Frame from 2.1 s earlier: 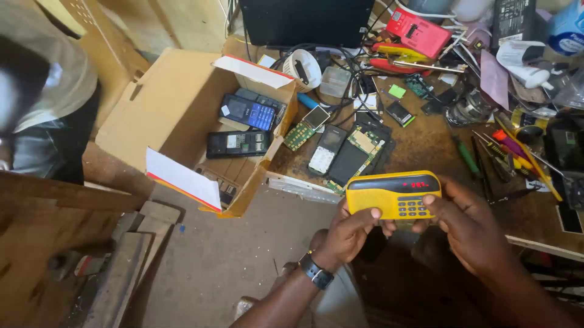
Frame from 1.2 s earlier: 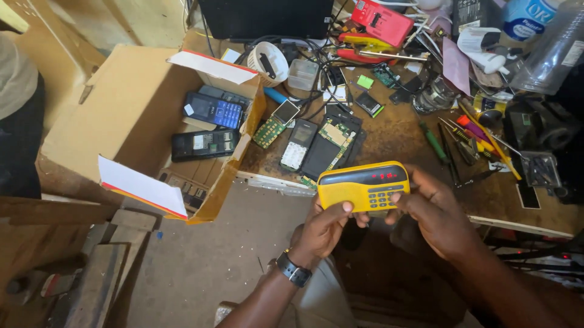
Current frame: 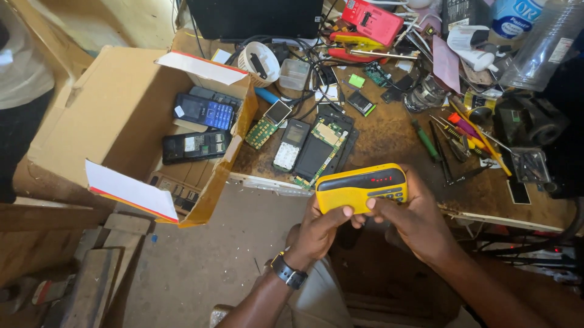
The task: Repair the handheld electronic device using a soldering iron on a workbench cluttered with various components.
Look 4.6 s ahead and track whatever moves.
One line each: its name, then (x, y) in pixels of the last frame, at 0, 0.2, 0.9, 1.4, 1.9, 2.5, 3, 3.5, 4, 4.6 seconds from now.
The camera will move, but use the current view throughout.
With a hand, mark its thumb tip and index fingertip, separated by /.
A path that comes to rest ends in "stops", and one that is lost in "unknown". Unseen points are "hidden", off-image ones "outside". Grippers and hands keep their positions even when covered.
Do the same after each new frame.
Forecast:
right hand: (369, 202)/(378, 175) (367, 203)/(376, 174) (378, 199)/(377, 173) (377, 199)/(376, 171) (383, 198)/(378, 169) (374, 212)/(373, 174) (365, 209)/(375, 175) (374, 202)/(371, 169) (382, 198)/(371, 162) (376, 209)/(372, 167)

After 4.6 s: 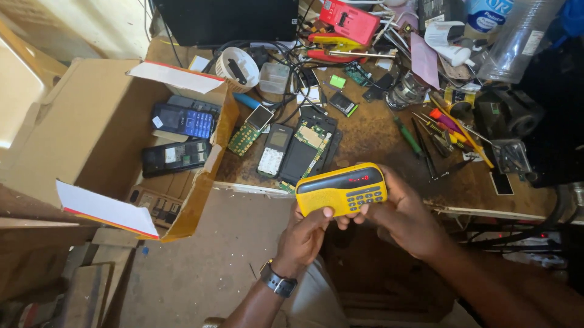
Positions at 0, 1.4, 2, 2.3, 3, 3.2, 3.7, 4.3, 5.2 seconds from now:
left hand: (333, 210)/(340, 194) (334, 210)/(341, 195) (332, 208)/(338, 191) (327, 206)/(333, 185) (329, 210)/(336, 190) (330, 209)/(337, 189) (331, 208)/(334, 182) (328, 209)/(336, 188) (335, 210)/(342, 193)
right hand: (361, 210)/(356, 169) (353, 216)/(355, 172) (361, 211)/(355, 171) (364, 209)/(353, 168) (375, 214)/(358, 172) (373, 213)/(355, 171) (375, 213)/(356, 172) (375, 209)/(356, 173) (373, 192)/(358, 169)

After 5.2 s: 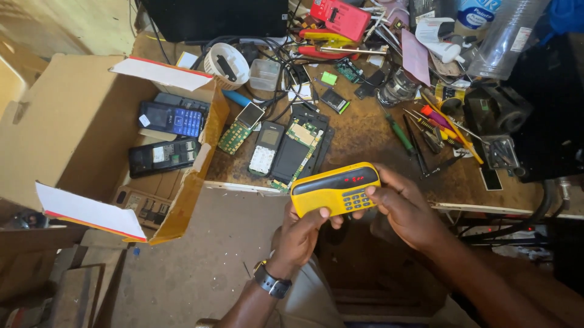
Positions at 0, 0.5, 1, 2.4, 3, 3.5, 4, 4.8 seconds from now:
yellow portable radio: (335, 190) (336, 191) (336, 191) (346, 191) (325, 195) (333, 206) (347, 195) (327, 200)
left hand: (328, 208)/(334, 191) (328, 209)/(334, 190) (329, 208)/(335, 191) (333, 208)/(338, 189) (313, 198)/(338, 182) (340, 219)/(339, 184) (354, 213)/(345, 171) (337, 217)/(333, 180)
right hand: (365, 190)/(350, 167) (367, 192)/(350, 170) (363, 192)/(348, 171) (370, 193)/(360, 177) (351, 219)/(343, 202) (394, 238)/(386, 217) outside outside

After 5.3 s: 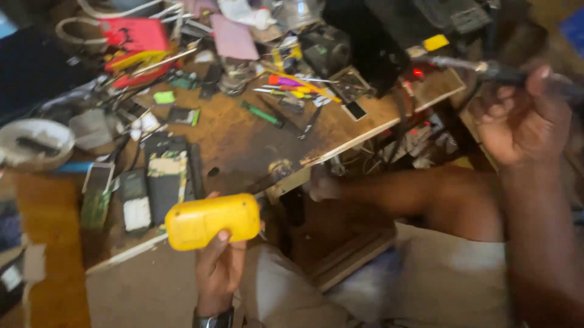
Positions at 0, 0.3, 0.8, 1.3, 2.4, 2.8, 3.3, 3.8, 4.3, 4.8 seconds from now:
black-handled soldering iron: (509, 75) (324, 155) (320, 181) (318, 181) (318, 183) (320, 182) (317, 182) (320, 185) stops
right hand: (542, 68)/(518, 88) (348, 145)/(333, 142) (331, 177)/(326, 172) (326, 177)/(321, 174) (327, 180)/(321, 175) (328, 180)/(324, 175) (324, 181)/(319, 176) (328, 183)/(322, 177) stops

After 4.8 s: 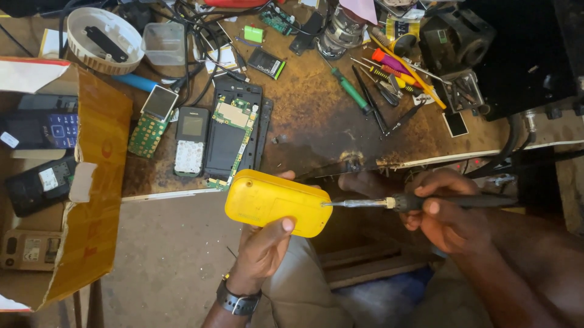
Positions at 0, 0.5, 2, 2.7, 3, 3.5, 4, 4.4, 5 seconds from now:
black-handled soldering iron: (414, 202) (416, 203) (380, 241) stops
left hand: (289, 219)/(278, 177) (292, 220)/(280, 176) (291, 218)/(269, 168) stops
right hand: (426, 206)/(422, 194) (432, 210)/(427, 196) (377, 258)/(379, 246) (378, 256)/(380, 244) (376, 260)/(378, 245) (374, 258)/(375, 243) (376, 264)/(378, 249) (374, 263)/(378, 247) (373, 260)/(376, 246)

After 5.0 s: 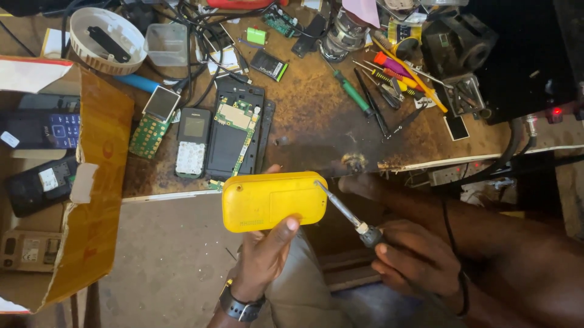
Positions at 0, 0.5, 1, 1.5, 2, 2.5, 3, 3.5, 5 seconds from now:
yellow portable radio: (275, 201) (275, 201) (274, 202) (274, 202) (275, 202) (275, 203) (274, 202) (289, 211) (305, 233)
black-handled soldering iron: (381, 243) (381, 246) (383, 243) (381, 246) (383, 244) (384, 245) (382, 250) (396, 243) (390, 221)
left hand: (293, 219)/(272, 169) (293, 219)/(270, 168) (293, 220)/(272, 169) (293, 220)/(272, 169) (294, 219)/(273, 171) (294, 222)/(274, 170) (292, 220)/(272, 171) (295, 222)/(301, 187) (308, 247)/(326, 211)
right hand: (376, 263)/(380, 248) (380, 265)/(383, 252) (381, 265)/(384, 247) (380, 267)/(382, 252) (380, 268)/(384, 250) (379, 267)/(385, 249) (382, 273)/(384, 253) (441, 239)/(436, 201) (412, 232)/(399, 211)

